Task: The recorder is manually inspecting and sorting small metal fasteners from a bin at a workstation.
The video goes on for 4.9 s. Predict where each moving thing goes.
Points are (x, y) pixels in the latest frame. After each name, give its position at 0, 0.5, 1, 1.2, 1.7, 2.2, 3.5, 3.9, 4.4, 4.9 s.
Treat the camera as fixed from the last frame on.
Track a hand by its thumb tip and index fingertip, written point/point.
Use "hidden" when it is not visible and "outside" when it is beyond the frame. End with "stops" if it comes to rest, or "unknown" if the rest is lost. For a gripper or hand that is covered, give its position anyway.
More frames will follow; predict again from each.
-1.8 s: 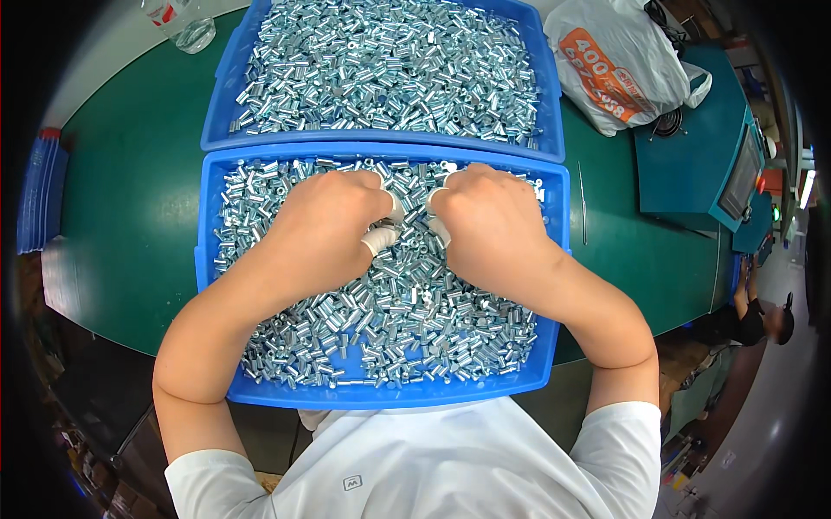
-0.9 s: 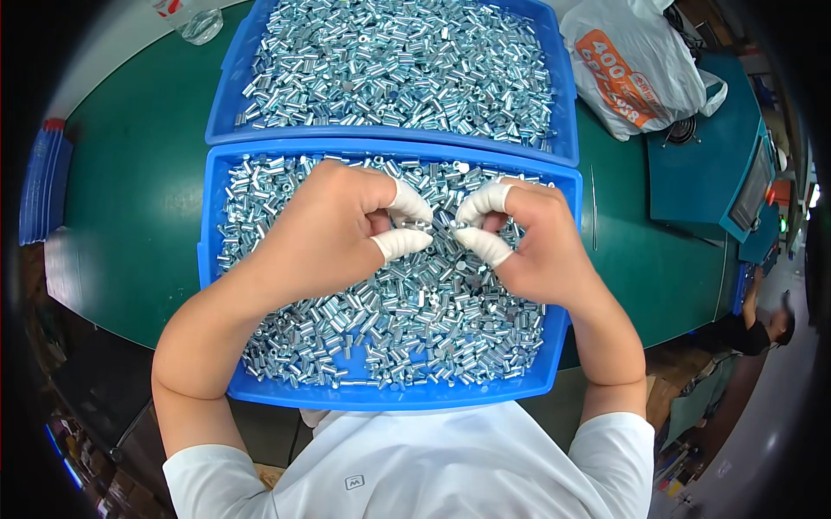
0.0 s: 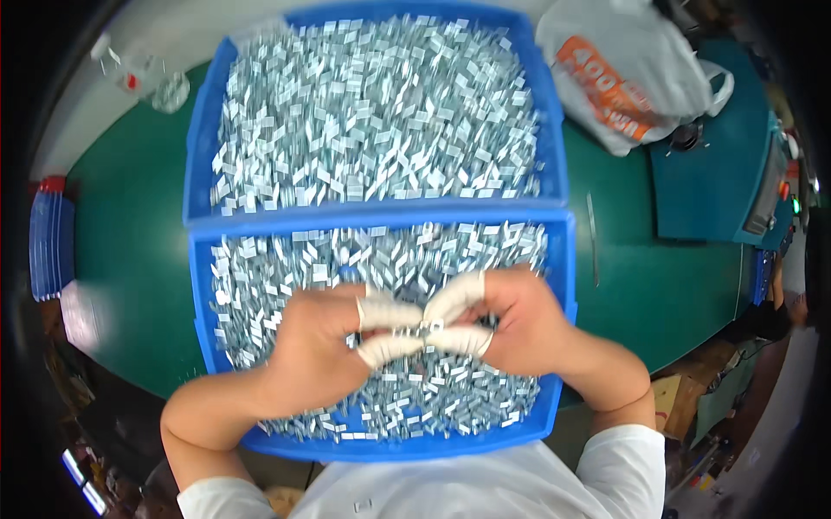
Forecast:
bunch of small silver fasteners: (421, 331) (414, 332) (419, 346) (423, 353) (430, 362) (436, 367) (429, 377) stops
left hand: (415, 346)/(414, 321) (408, 346)/(406, 325) (411, 365)/(408, 339) (414, 367)/(411, 343) (421, 375)/(417, 347) (422, 378)/(416, 356) (420, 385)/(409, 364) stops
right hand: (432, 342)/(430, 322) (430, 344)/(419, 324) (430, 358)/(426, 334) (432, 362)/(428, 338) (441, 369)/(438, 350) (440, 381)/(442, 354) (438, 383)/(433, 362) (436, 388)/(433, 362) (442, 371)/(429, 357) (435, 381)/(431, 359)

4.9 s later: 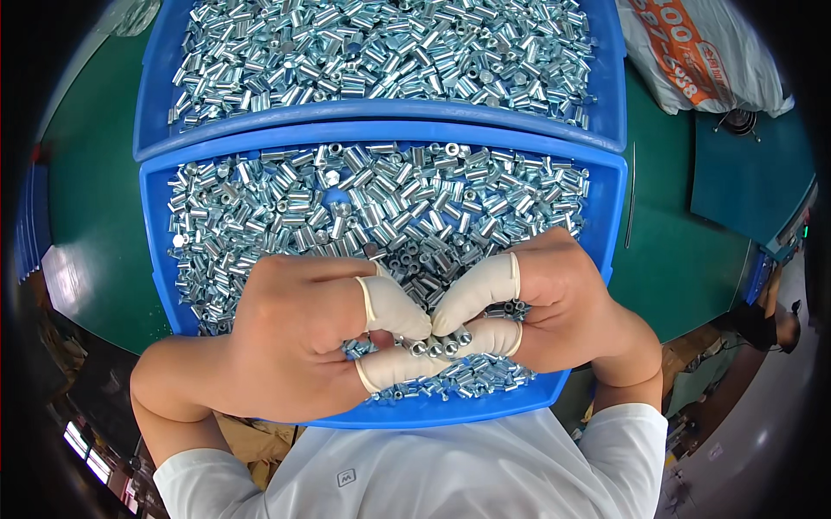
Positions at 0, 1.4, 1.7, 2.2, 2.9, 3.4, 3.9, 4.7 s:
bunch of small silver fasteners: (440, 345) (433, 312) (486, 208) hidden hidden hidden hidden hidden
left hand: (434, 362)/(415, 333) (426, 346)/(412, 312) (406, 292)/(386, 259) (260, 73)/(239, 13) (356, 229)/(349, 198) (346, 222)/(348, 212) (361, 221)/(355, 207) (355, 232)/(379, 214)
right hand: (448, 352)/(445, 324) (447, 334)/(439, 300) (481, 245)/(493, 165) (493, 199)/(483, 145) (481, 194)/(479, 183) (468, 205)/(473, 195) (453, 200)/(461, 184) (456, 217)/(444, 205)

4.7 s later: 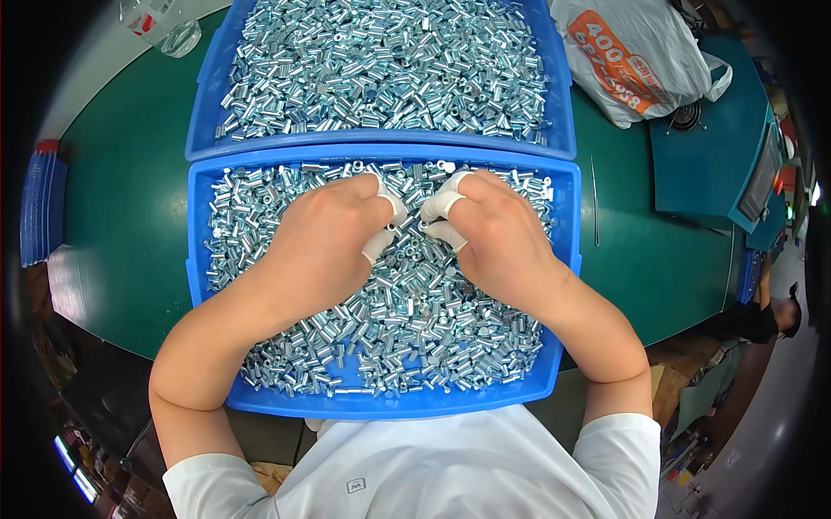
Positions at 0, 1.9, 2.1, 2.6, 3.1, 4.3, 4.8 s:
left hand: (369, 239)/(389, 222) (360, 260)/(379, 255) (360, 262)/(382, 257) (366, 258)/(383, 246) (355, 238)/(364, 223) (367, 242)/(365, 225) (410, 271)/(413, 248)
right hand: (449, 227)/(439, 214) (430, 213)/(424, 195) (423, 209)/(417, 185) (424, 212)/(416, 186) (424, 227)/(409, 214) (423, 225)/(417, 208) (431, 260)/(421, 241)

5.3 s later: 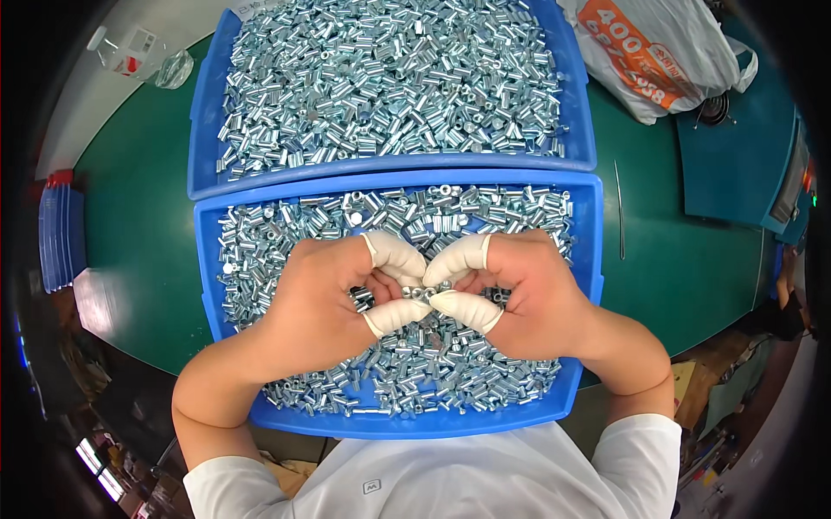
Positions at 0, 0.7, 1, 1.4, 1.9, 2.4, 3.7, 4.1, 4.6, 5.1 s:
bunch of small silver fasteners: (425, 291) (430, 295) (432, 300) (435, 312) (441, 324) (441, 331) (443, 328) (440, 330) (439, 328) (432, 309)
left hand: (424, 312)/(417, 277) (421, 316)/(423, 288) (420, 319)/(420, 296) (420, 325)/(420, 300) (426, 336)/(422, 319) (424, 340)/(424, 322) (420, 337)/(429, 316) (418, 339)/(427, 316) (421, 341)/(425, 314) (424, 321)/(418, 296)
right hand: (440, 299)/(431, 280) (439, 309)/(432, 282) (441, 310)/(436, 287) (440, 322)/(439, 296) (445, 336)/(449, 312) (447, 338)/(450, 316) (447, 337)/(445, 314) (446, 343)/(447, 316) (442, 346)/(444, 317) (438, 318)/(437, 299)

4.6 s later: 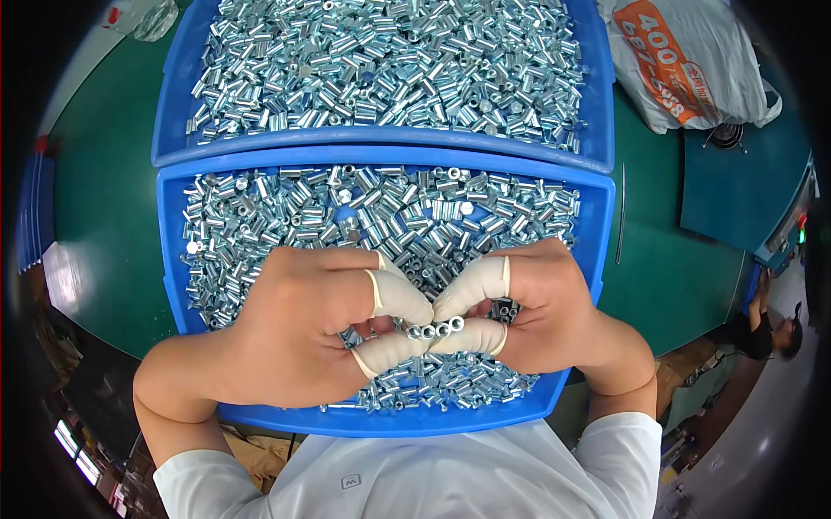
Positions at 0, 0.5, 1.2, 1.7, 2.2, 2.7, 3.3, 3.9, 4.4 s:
bunch of small silver fasteners: (435, 330) (428, 308) (432, 311) (431, 309) (509, 176) hidden hidden hidden hidden
left hand: (413, 342)/(421, 315) (417, 320)/(414, 293) (413, 322)/(415, 297) (417, 327)/(413, 302) (383, 238)/(374, 216) (299, 102)/(277, 39) (373, 311)/(397, 271) (375, 294)/(392, 270) (356, 291)/(393, 271)
right hand: (437, 349)/(441, 318) (433, 317)/(435, 297) (435, 322)/(435, 299) (432, 333)/(434, 303) (503, 217)/(521, 143) (498, 218)/(495, 145) (476, 300)/(460, 266) (452, 291)/(440, 266) (456, 287)/(442, 273)

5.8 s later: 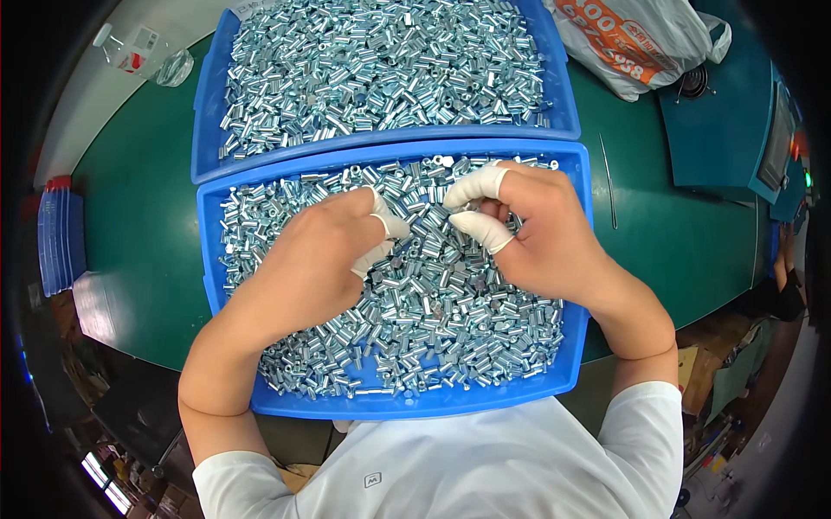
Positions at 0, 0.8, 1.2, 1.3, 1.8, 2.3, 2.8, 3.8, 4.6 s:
bunch of small silver fasteners: hidden hidden (463, 229) (461, 226) (457, 222) (442, 223) (440, 233) (437, 245) (452, 315)
left hand: (367, 248)/(397, 233) (386, 246)/(410, 239) (382, 244)/(414, 237) (380, 243)/(412, 238) (384, 241)/(415, 237) (383, 244)/(414, 236) (419, 246)/(427, 225) (418, 267)/(422, 238) (431, 331)/(426, 313)
right hand: (462, 223)/(456, 204) (474, 243)/(464, 228) (469, 239)/(465, 223) (467, 237)/(463, 220) (461, 232)/(449, 215) (448, 230)/(445, 212) (446, 245)/(439, 227) (447, 259)/(439, 237) (464, 318)/(447, 303)

